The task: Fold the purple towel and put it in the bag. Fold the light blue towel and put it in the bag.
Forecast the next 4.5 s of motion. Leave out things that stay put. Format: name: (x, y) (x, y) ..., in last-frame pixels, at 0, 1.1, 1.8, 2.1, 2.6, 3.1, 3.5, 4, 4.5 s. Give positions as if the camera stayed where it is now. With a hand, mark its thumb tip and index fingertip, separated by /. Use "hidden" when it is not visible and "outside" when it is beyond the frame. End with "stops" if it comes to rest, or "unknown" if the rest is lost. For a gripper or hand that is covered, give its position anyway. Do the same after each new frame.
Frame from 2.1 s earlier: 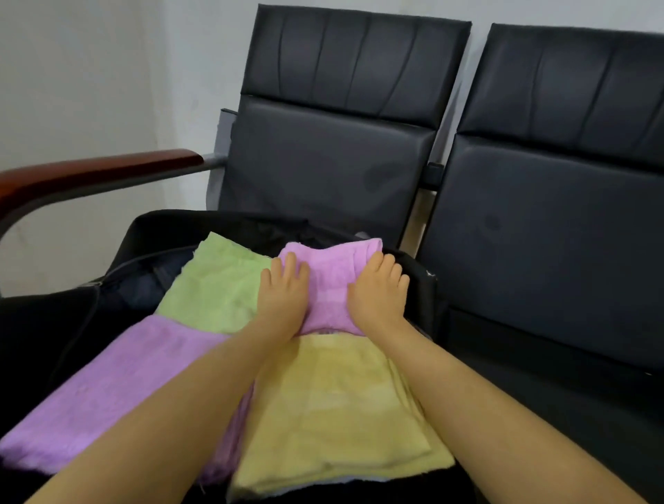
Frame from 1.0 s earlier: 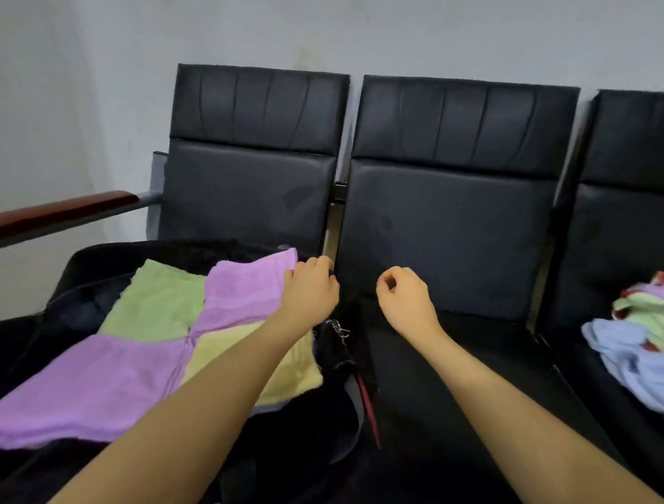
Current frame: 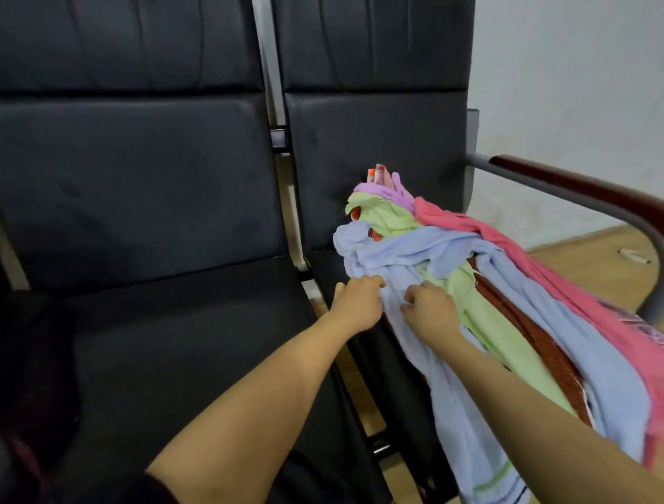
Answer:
light blue towel with stripes: (431, 364) (391, 382) (166, 460) (170, 438) (161, 422) (142, 448) (163, 447) (197, 418) (112, 448)
left hand: (373, 296)/(382, 281) (264, 268)/(277, 267) (87, 390)/(113, 385) (107, 401)/(122, 386) (109, 393)/(105, 369) (87, 376)/(106, 362) (93, 371)/(93, 376) (99, 387)/(106, 385) (64, 355)/(72, 350)
right hand: (406, 304)/(412, 306) (304, 282)/(310, 284) (200, 373)/(217, 382) (201, 378)/(211, 342) (224, 361)/(249, 348) (211, 315)/(214, 329) (196, 328)/(200, 287) (178, 377)/(191, 395) (207, 290)/(206, 298)

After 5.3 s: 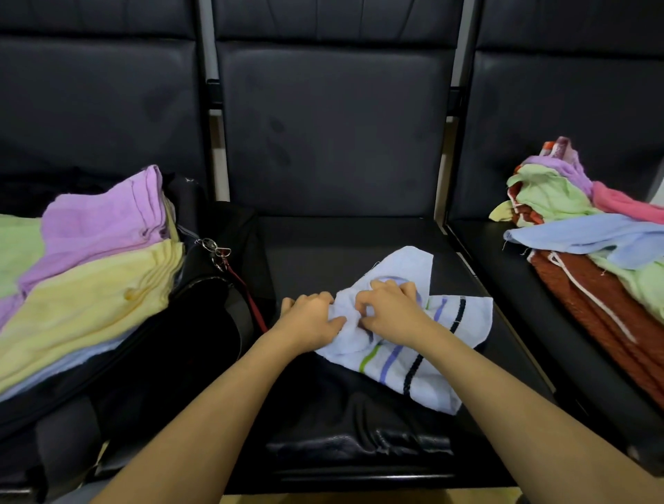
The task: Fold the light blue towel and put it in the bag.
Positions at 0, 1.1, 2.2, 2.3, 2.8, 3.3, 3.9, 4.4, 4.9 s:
light blue towel with stripes: (399, 348) (380, 329) (364, 261) (363, 243) (386, 196) (384, 227) (383, 187) (380, 186) (380, 200)
left hand: (342, 311)/(330, 301) (346, 268)/(352, 256) (294, 142)/(297, 114) (296, 120)/(284, 77) (253, 43)/outside (224, 6)/outside outside outside outside
right hand: (361, 309)/(356, 313) (366, 257)/(355, 255) (431, 133)/(435, 165) (433, 117)/(443, 131) (527, 42)/(550, 44) (599, 1)/(576, 21) (617, 30)/outside (601, 25)/outside (617, 7)/outside

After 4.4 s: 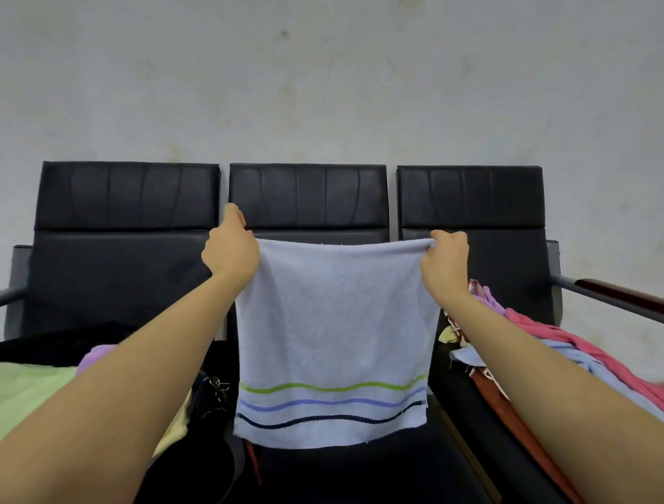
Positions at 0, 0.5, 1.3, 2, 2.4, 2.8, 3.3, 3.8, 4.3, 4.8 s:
light blue towel with stripes: (334, 335) (335, 344) (337, 331) (338, 335) (343, 349) (347, 289) (359, 391) (361, 432) stops
left hand: (238, 230)/(238, 225) (249, 240)/(252, 246) (237, 235)/(243, 249) (240, 261)/(237, 248) (261, 277)/(264, 263) (271, 260)/(272, 243) (267, 353)/(280, 369) (284, 410)/(287, 402) (281, 397)/(288, 382) (302, 420)/(287, 397)
right hand: (435, 250)/(431, 237) (437, 245)/(430, 238) (445, 240)/(442, 236) (436, 256)/(433, 263) (430, 263)/(417, 262) (430, 252)/(418, 245) (446, 336)/(434, 347) (427, 390)/(428, 398) (417, 360)/(419, 369) (368, 409)/(363, 385)

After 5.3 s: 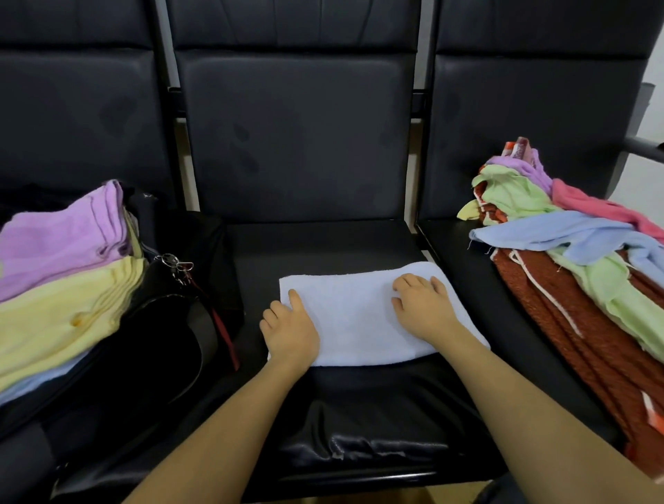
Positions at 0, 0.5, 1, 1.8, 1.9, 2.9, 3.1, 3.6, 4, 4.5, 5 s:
light blue towel with stripes: (365, 317) (360, 315) (341, 320) (363, 316) (363, 316) (134, 234) (54, 267) (83, 329) (87, 322) (61, 319) (61, 319)
left hand: (299, 319)/(287, 290) (275, 311)/(282, 289) (302, 298)/(310, 277) (331, 309)/(317, 285) (337, 309)/(324, 283) (43, 238)/(51, 200) outside (17, 323)/(37, 299) (16, 302)/(27, 293) (277, 247)/(291, 245) (490, 256)/(499, 262)
right hand: (396, 293)/(393, 281) (351, 315)/(356, 284) (379, 287)/(372, 298) (387, 290)/(424, 288) (382, 299)/(418, 295) (135, 184)/(158, 169) (38, 210)/(71, 191) (54, 300)/(44, 262) (87, 262)/(102, 275) (338, 246)/(332, 252) (562, 265)/(552, 270)

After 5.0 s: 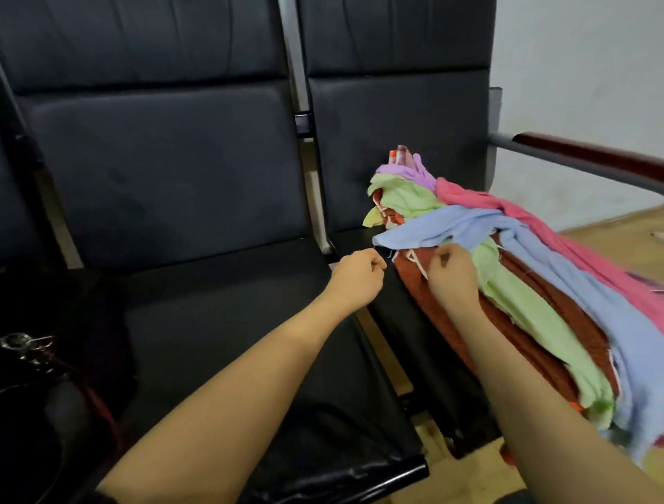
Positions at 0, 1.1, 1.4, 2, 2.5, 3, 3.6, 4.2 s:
plain light blue towel: (539, 260) (546, 254) (558, 255) (522, 267) (468, 324) (355, 369) (342, 370) (338, 364)
left hand: (374, 263)/(385, 267) (418, 236)/(420, 240) (415, 218)/(422, 224) (370, 252)/(361, 221) (263, 237)/(263, 251) (174, 280)/(177, 285) (251, 316)/(261, 309) (229, 365)/(229, 342)
right hand: (439, 259)/(434, 265) (457, 248)/(469, 223) (454, 249)/(454, 234) (379, 225)/(374, 221) (331, 272)/(343, 281) (248, 262)/(261, 280) (302, 313)/(294, 313) (256, 357)/(256, 331)

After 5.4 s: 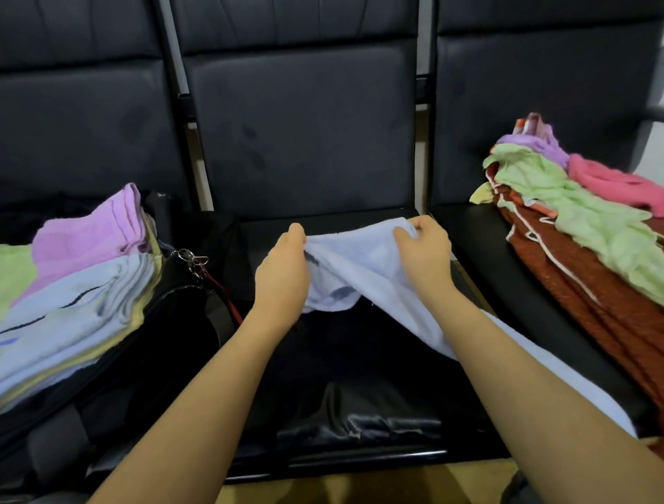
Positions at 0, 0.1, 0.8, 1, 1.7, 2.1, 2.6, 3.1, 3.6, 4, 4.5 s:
plain light blue towel: (389, 275) (382, 275) (357, 279) (358, 275) (367, 277) (341, 261) (327, 204) (340, 191) (334, 179) (341, 184) (340, 181)
left hand: (294, 249)/(299, 246) (289, 237)/(293, 228) (315, 193)/(318, 193) (323, 216)/(330, 189) (323, 215)/(339, 219) (271, 150)/(287, 122) (211, 37)/outside outside (137, 7)/(152, 0) outside (122, 24)/outside
right hand: (403, 229)/(404, 235) (407, 220)/(409, 218) (354, 233)/(356, 228) (366, 213)/(362, 227) (397, 215)/(375, 219) (407, 168)/(397, 169) (474, 5)/outside outside outside outside outside

